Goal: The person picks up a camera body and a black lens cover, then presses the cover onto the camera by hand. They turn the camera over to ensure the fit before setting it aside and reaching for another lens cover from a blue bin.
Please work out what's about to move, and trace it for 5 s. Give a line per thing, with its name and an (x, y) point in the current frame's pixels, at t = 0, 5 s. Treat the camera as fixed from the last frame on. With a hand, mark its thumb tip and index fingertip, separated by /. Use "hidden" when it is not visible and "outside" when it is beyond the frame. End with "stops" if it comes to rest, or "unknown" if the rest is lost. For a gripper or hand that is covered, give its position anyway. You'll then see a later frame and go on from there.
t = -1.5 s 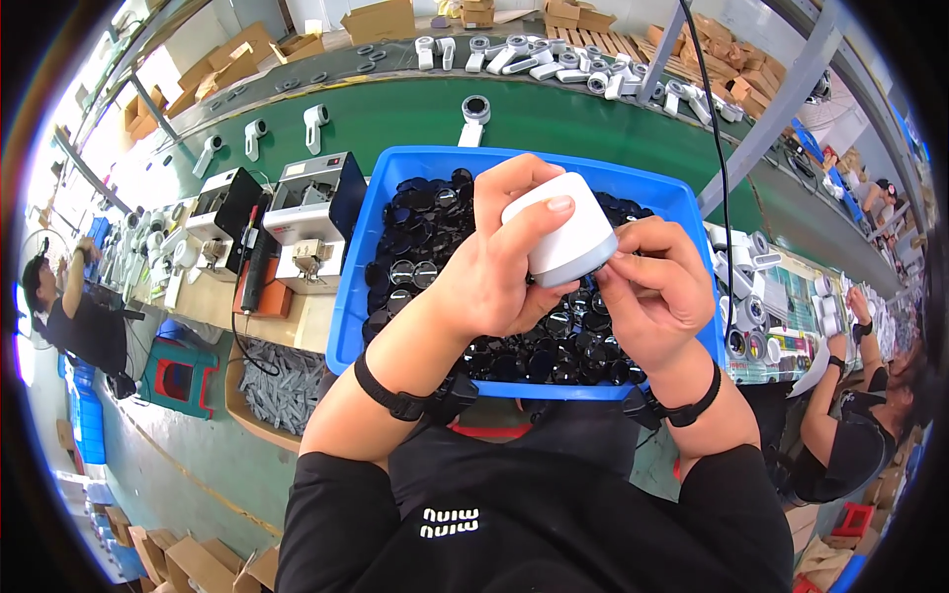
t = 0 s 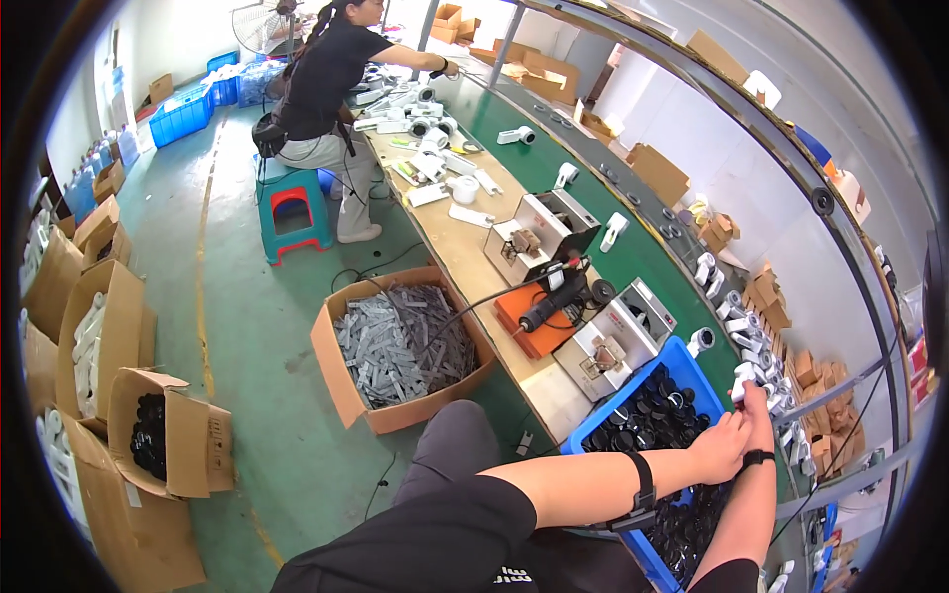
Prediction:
white handheld camera body: (743, 382) (682, 318)
right hand: (745, 379)/(737, 386) (774, 565)/(780, 564)

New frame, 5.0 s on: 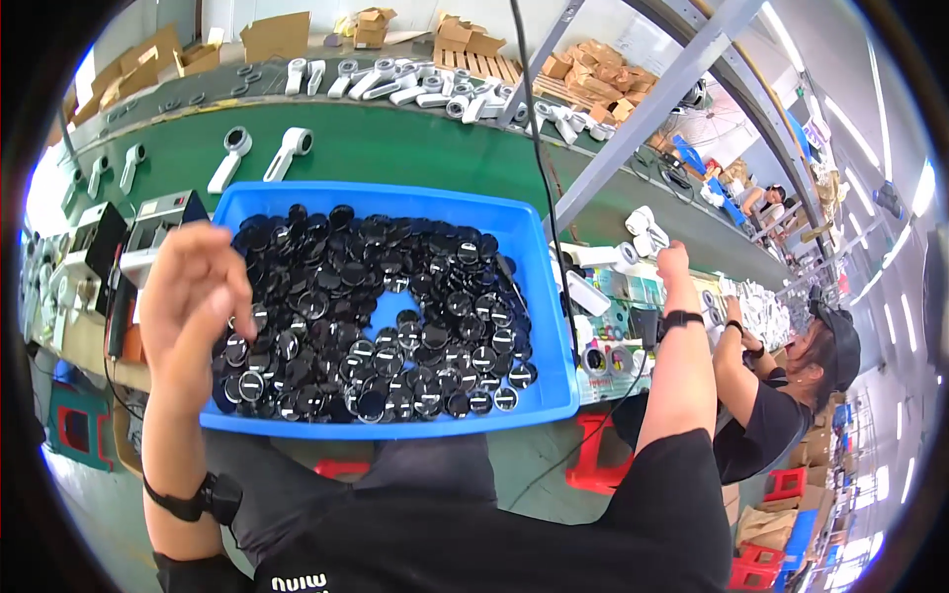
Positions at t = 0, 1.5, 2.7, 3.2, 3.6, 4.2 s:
white handheld camera body: hidden (348, 263) (339, 210) (317, 208) (322, 244) (329, 244)
round black lens cover: hidden hidden hidden (410, 288) (423, 226) (383, 270)
left hand: (223, 290)/(227, 231) (353, 205)/(343, 184) (316, 181)/(299, 154) (311, 164)/(305, 136) (330, 213)/(347, 146) (374, 316)/(395, 203)
right hand: (658, 249)/(667, 241) (380, 284)/(393, 223) (423, 251)/(424, 251) (394, 298)/(395, 289) (430, 239)/(432, 221) (401, 277)/(393, 268)

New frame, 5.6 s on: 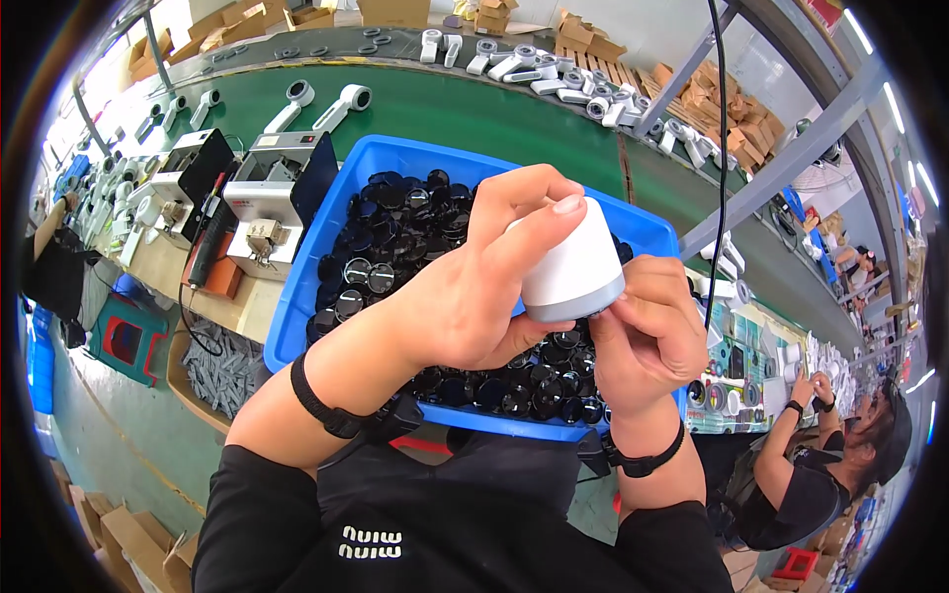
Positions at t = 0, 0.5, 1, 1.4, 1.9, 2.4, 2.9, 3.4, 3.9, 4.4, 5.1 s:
white handheld camera body: (571, 259) (572, 254) (526, 215) (551, 145) (502, 128) (431, 105) stops
white handheld camera body: hidden hidden hidden hidden hidden (727, 289) (706, 244) (747, 236) (653, 216) (541, 233) (525, 246)
round black lens cover: hidden (577, 282) (536, 169) hidden hidden hidden hidden hidden hidden hidden hidden
left hand: (555, 309)/(588, 205) (567, 297)/(600, 208) (484, 157)/(503, 143) (521, 178)/(508, 170) (533, 187)/(521, 172) (508, 189)/(495, 167) (499, 208)/(498, 190) (527, 227)/(528, 219) (540, 258)/(542, 169) (526, 226)/(550, 172) (503, 240)/(512, 194)
right hand: (576, 300)/(606, 297) (578, 299)/(609, 219) (523, 286)/(550, 234) (599, 151)/(580, 169) (517, 142)/(543, 143) (796, 251)/(786, 249) (682, 260)/(684, 236) (743, 252)/(758, 256) (638, 266)/(659, 214) (528, 261)/(530, 247) (520, 284)/(529, 266)

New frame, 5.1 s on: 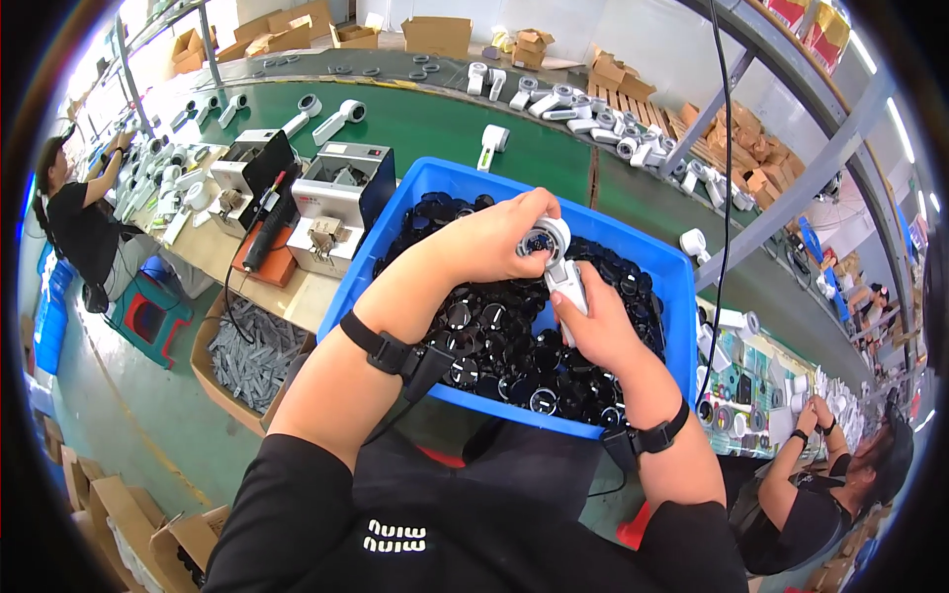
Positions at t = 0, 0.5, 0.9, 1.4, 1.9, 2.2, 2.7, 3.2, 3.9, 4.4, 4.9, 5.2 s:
white handheld camera body: (558, 267) (552, 235) (548, 222) (565, 227) (593, 242) (596, 247) (589, 267) (587, 277) (611, 266) (618, 278) (616, 277) (610, 274)
round black lens cover: hidden hidden hidden (601, 268) (597, 285) (601, 289) (601, 314) (604, 306) (608, 293) (609, 304) (611, 314) (599, 297)
left hand: (542, 257)/(552, 218) (564, 226)/(544, 171) (569, 224)/(553, 149) (569, 265)/(568, 163) (581, 321)/(608, 206) (587, 301)/(618, 217) (580, 303)/(613, 243) (599, 293)/(608, 245) (603, 309)/(625, 225) (604, 331)/(621, 210) (600, 324)/(619, 217) (594, 299)/(620, 221)
right hand: (553, 297)/(561, 283) (553, 301)/(550, 287) (541, 312)/(551, 311) (605, 265)/(613, 240) (597, 297)/(609, 281) (602, 303)/(612, 286) (597, 313)/(617, 300) (602, 316)/(622, 307) (603, 315)/(647, 293) (607, 333)/(646, 276) (594, 323)/(649, 272) (587, 310)/(634, 251)

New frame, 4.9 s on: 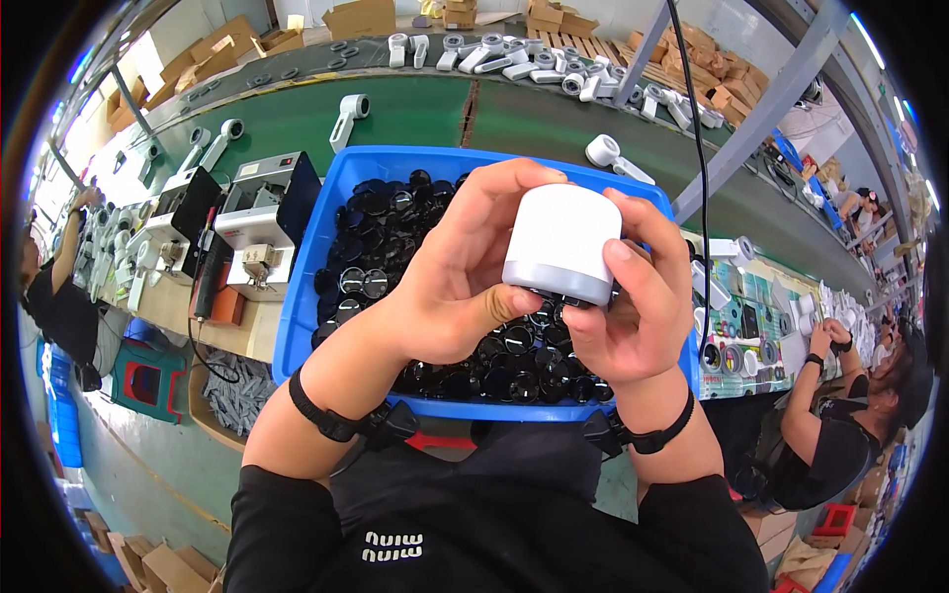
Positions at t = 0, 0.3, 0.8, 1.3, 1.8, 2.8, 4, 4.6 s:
white handheld camera body: (564, 245) (565, 241) (564, 229) (571, 244) (499, 196) (471, 120) (359, 120) (359, 120)
white handheld camera body: (728, 249) (728, 249) (728, 249) (728, 249) (728, 249) hidden (556, 229) (492, 201)
round black lens cover: (560, 299) (545, 277) (543, 258) (564, 236) hidden hidden hidden hidden
left hand: (549, 315)/(551, 168) (537, 282)/(558, 172) (536, 263)/(555, 168) (555, 258)/(557, 164) (484, 157)/(467, 149) (488, 158)/(475, 153) (518, 219)/(535, 157) (468, 167)/(469, 138)
right hand: (544, 312)/(601, 236) (535, 295)/(578, 208) (541, 274)/(582, 190) (567, 252)/(588, 177) (511, 265)/(516, 219) (495, 126)/(508, 121) (565, 227)/(526, 210) (550, 279)/(547, 263)

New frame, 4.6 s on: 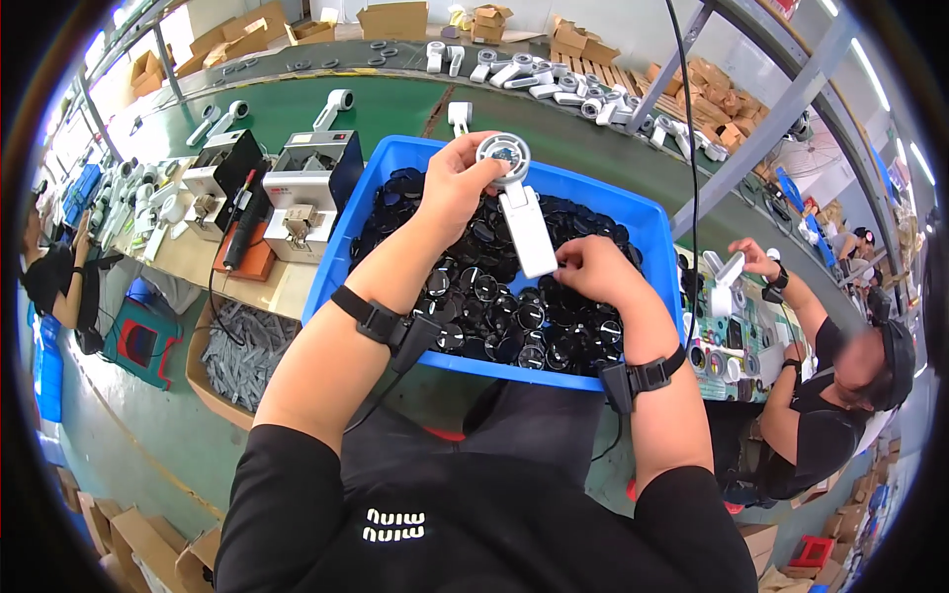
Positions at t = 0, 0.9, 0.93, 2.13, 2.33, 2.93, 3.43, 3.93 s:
white handheld camera body: (517, 200) (548, 190) (549, 194) (567, 206) (565, 222) (570, 244) (558, 225) (554, 182)
round black lens cover: hidden (567, 236) (567, 237) (581, 254) (583, 278) (580, 227) (577, 195) (540, 152)
left hand: (506, 165)/(508, 142) (543, 234)/(561, 151) (542, 249)/(565, 157) (567, 265)/(592, 194) (563, 288)/(586, 217) (561, 316)/(597, 253) (539, 193)/(567, 159) (527, 165)/(520, 147)
right hand: (560, 274)/(558, 261) (580, 239)/(583, 229) (582, 240)/(585, 233) (580, 266)/(599, 249) (584, 280)/(602, 266) (579, 293)/(604, 274) (569, 232)/(590, 200) (580, 222)/(586, 200)

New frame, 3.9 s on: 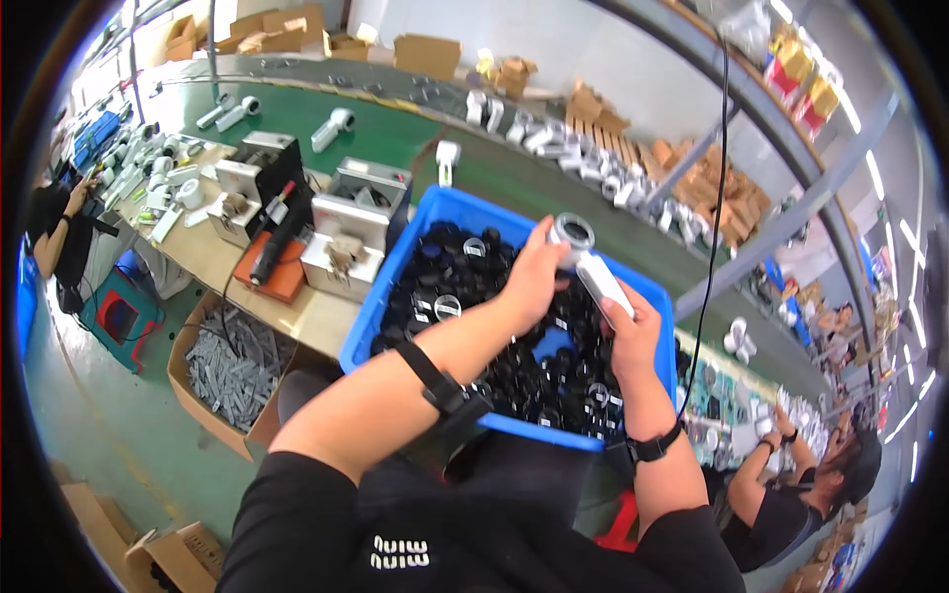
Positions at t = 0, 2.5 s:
white handheld camera body: (587, 264) (535, 215)
left hand: (562, 243)/(552, 221) (86, 275)/(113, 251)

